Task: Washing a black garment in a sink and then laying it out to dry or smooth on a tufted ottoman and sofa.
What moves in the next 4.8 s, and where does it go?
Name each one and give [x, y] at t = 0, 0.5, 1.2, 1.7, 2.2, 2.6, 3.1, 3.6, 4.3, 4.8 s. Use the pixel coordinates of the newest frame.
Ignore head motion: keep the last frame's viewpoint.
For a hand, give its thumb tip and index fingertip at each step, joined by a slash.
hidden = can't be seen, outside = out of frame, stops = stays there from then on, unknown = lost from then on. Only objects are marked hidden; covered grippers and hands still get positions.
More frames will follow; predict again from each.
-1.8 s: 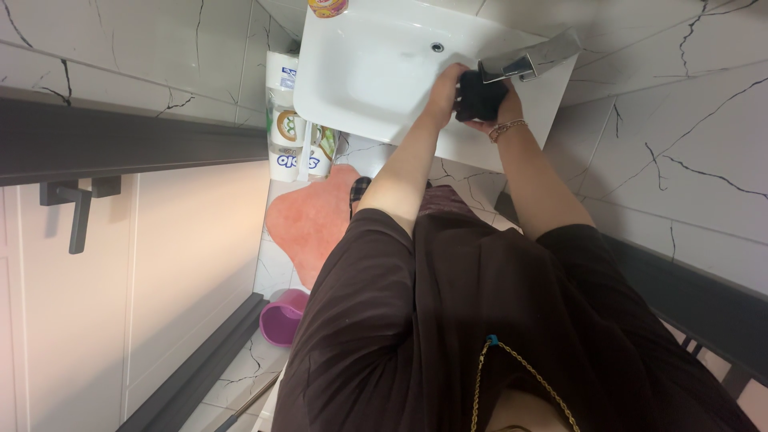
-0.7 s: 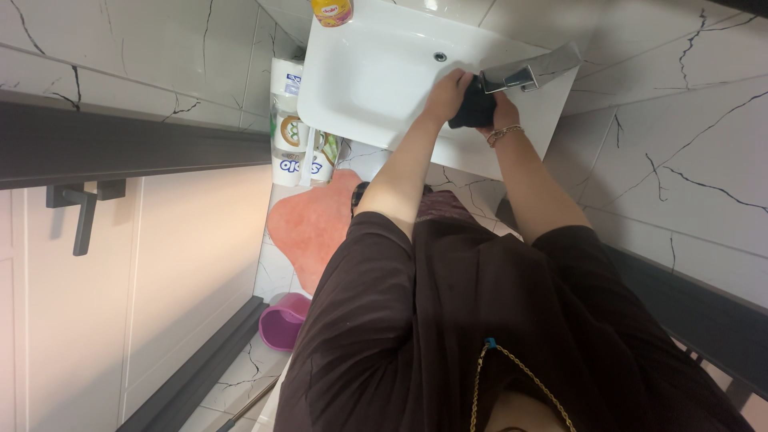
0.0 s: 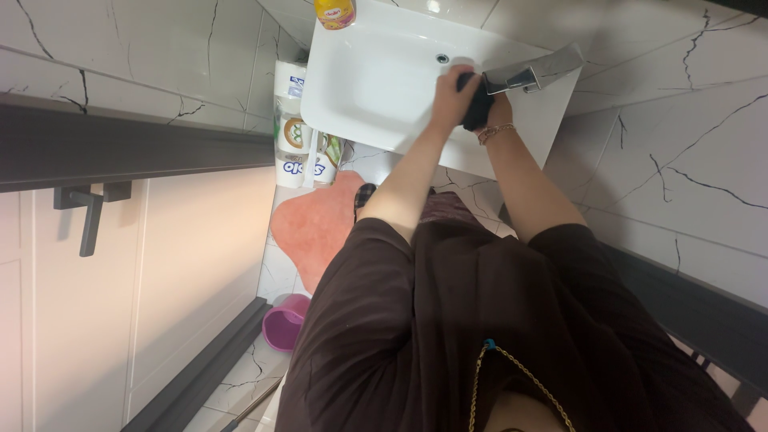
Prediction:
black cloth garment: [476, 102] [477, 110] [445, 80] [482, 98] [460, 82] [465, 111] [454, 111] [444, 109] [441, 107] [447, 98]
left hand: [475, 74]/[467, 68] [479, 78]/[471, 92] [472, 87]/[469, 72] [488, 96]/[483, 75] [479, 88]/[468, 69] [481, 114]/[473, 106] [468, 74]/[460, 74] [470, 86]/[468, 84] [457, 82]/[468, 72] [490, 51]/[476, 66]
right hand: [494, 78]/[475, 79] [489, 84]/[472, 88] [522, 96]/[547, 81] [510, 106]/[546, 61] [498, 114]/[457, 128] [476, 86]/[456, 96] [448, 112]/[444, 109] [425, 119]/[426, 122] [427, 113]/[423, 121] [423, 91]/[427, 94]

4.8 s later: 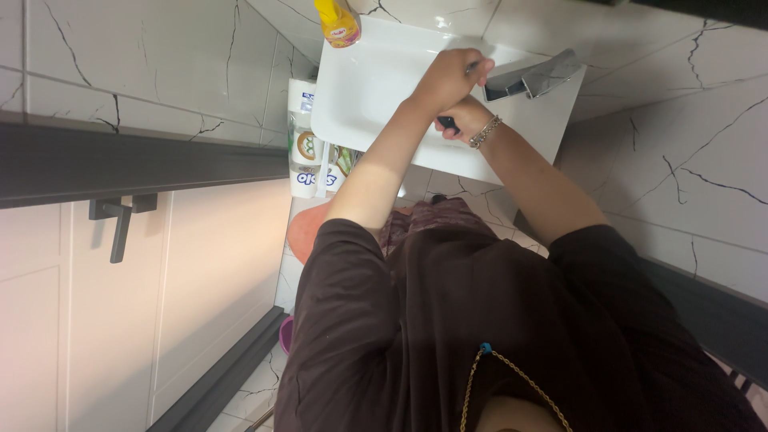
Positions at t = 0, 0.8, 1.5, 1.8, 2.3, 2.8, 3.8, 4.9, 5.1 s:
black cloth garment: [452, 110] [441, 104] [444, 128] [441, 135] [477, 296] outside outside outside outside
left hand: [492, 64]/[479, 79] [447, 67]/[444, 84] [450, 94]/[448, 106] [459, 132]/[453, 127] [507, 310]/[517, 305] outside outside outside outside
right hand: [428, 104]/[433, 107] [421, 117]/[424, 119] [422, 138]/[428, 142] [413, 162]/[422, 155] [457, 282]/[466, 261] outside outside outside outside

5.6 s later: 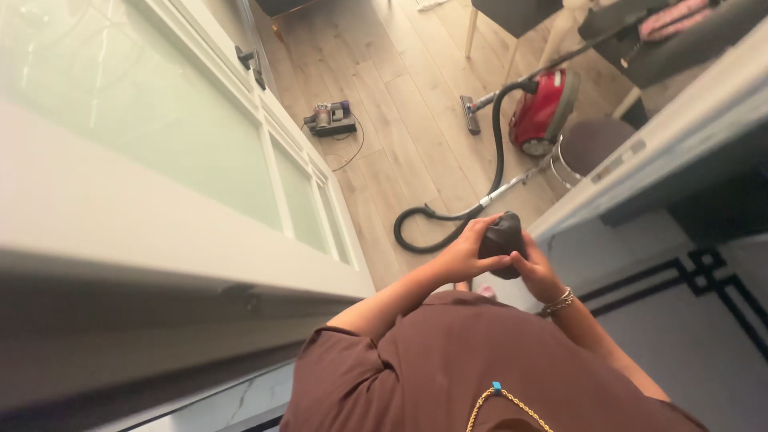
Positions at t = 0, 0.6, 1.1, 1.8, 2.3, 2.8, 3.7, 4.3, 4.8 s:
black cloth garment: [502, 244] [445, 88] outside outside outside outside outside outside outside
left hand: [505, 264]/[498, 215] [440, 99]/[428, 70] outside outside outside outside outside outside outside
right hand: [515, 254]/[509, 229] [455, 86]/[460, 83] outside outside outside outside outside stops

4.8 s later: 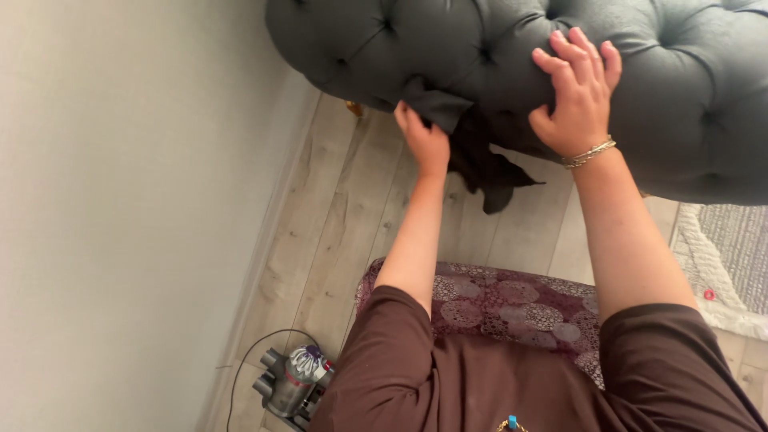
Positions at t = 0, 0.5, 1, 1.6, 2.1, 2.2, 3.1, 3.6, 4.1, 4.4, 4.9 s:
black cloth garment: [468, 142] [434, 118] [410, 95] [379, 117] [367, 101] [369, 129] [365, 105] [437, 163] [390, 124] [410, 145] [357, 112]
left hand: [436, 111]/[416, 96] [433, 109]/[418, 94] [401, 58]/[385, 34] [361, 96]/[344, 83] [359, 94]/[353, 76] [351, 102]/[348, 92] [396, 72]/[391, 53] [405, 116]/[385, 107] [399, 127]/[401, 115] [377, 116]/[375, 107] [335, 93]/[337, 85]
right hand: [549, 101]/[540, 60] [547, 105]/[541, 66] [545, 99]/[541, 65] [424, 72]/[445, 13] [430, 73]/[448, 13] [427, 73]/[446, 15] [435, 63]/[444, 8] [444, 65]/[445, 5] [447, 68]/[451, 12] [446, 68]/[452, 12] [438, 65]/[447, 6]

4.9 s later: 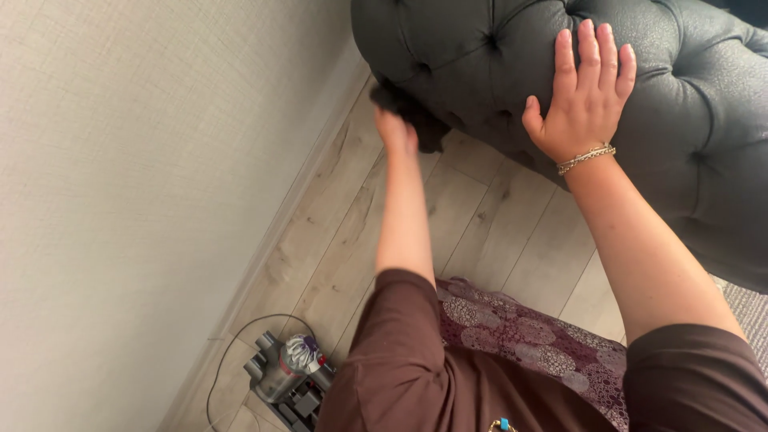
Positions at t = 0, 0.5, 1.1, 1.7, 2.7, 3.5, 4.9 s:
black cloth garment: [410, 115] [411, 141] [521, 181] [559, 180] [592, 217] [614, 265] [638, 275]
left hand: [393, 92]/[397, 83] [423, 120]/[417, 111] [513, 141]/[492, 123] [567, 180]/[557, 160] [593, 216]/[587, 186] [595, 237]/[598, 215] [640, 248]/[646, 226]
right hand: [535, 98]/[568, 39] [540, 104]/[575, 41] [695, 126]/[750, 71] outside outside [668, 290]/[668, 286] [651, 283]/[650, 280]

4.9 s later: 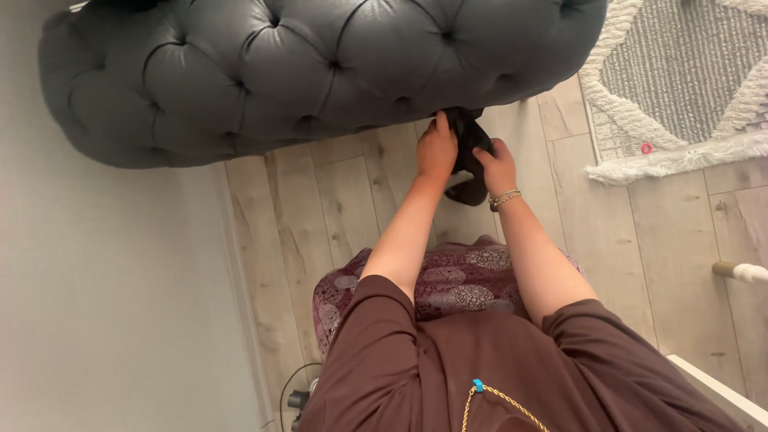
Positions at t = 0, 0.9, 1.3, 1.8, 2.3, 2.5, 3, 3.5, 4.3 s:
black cloth garment: [468, 150] [508, 148] [493, 158] [497, 150] [503, 80] [504, 76] [504, 139] [510, 114] [517, 144]
left hand: [453, 129]/[442, 110] [478, 172]/[469, 149] [461, 192]/[462, 173] [474, 180]/[472, 165] [451, 139]/[445, 114] [467, 150]/[467, 125] [453, 173]/[459, 158] [473, 167]/[477, 145] [472, 162]/[479, 148]
right hand: [477, 149]/[480, 147] [551, 121]/[554, 117] [525, 115]/[544, 104] [515, 124]/[532, 108] [545, 78]/[556, 42] [540, 36]/[566, 9] [554, 91]/[573, 71] [540, 39]/[561, 22] [542, 63]/[561, 27]

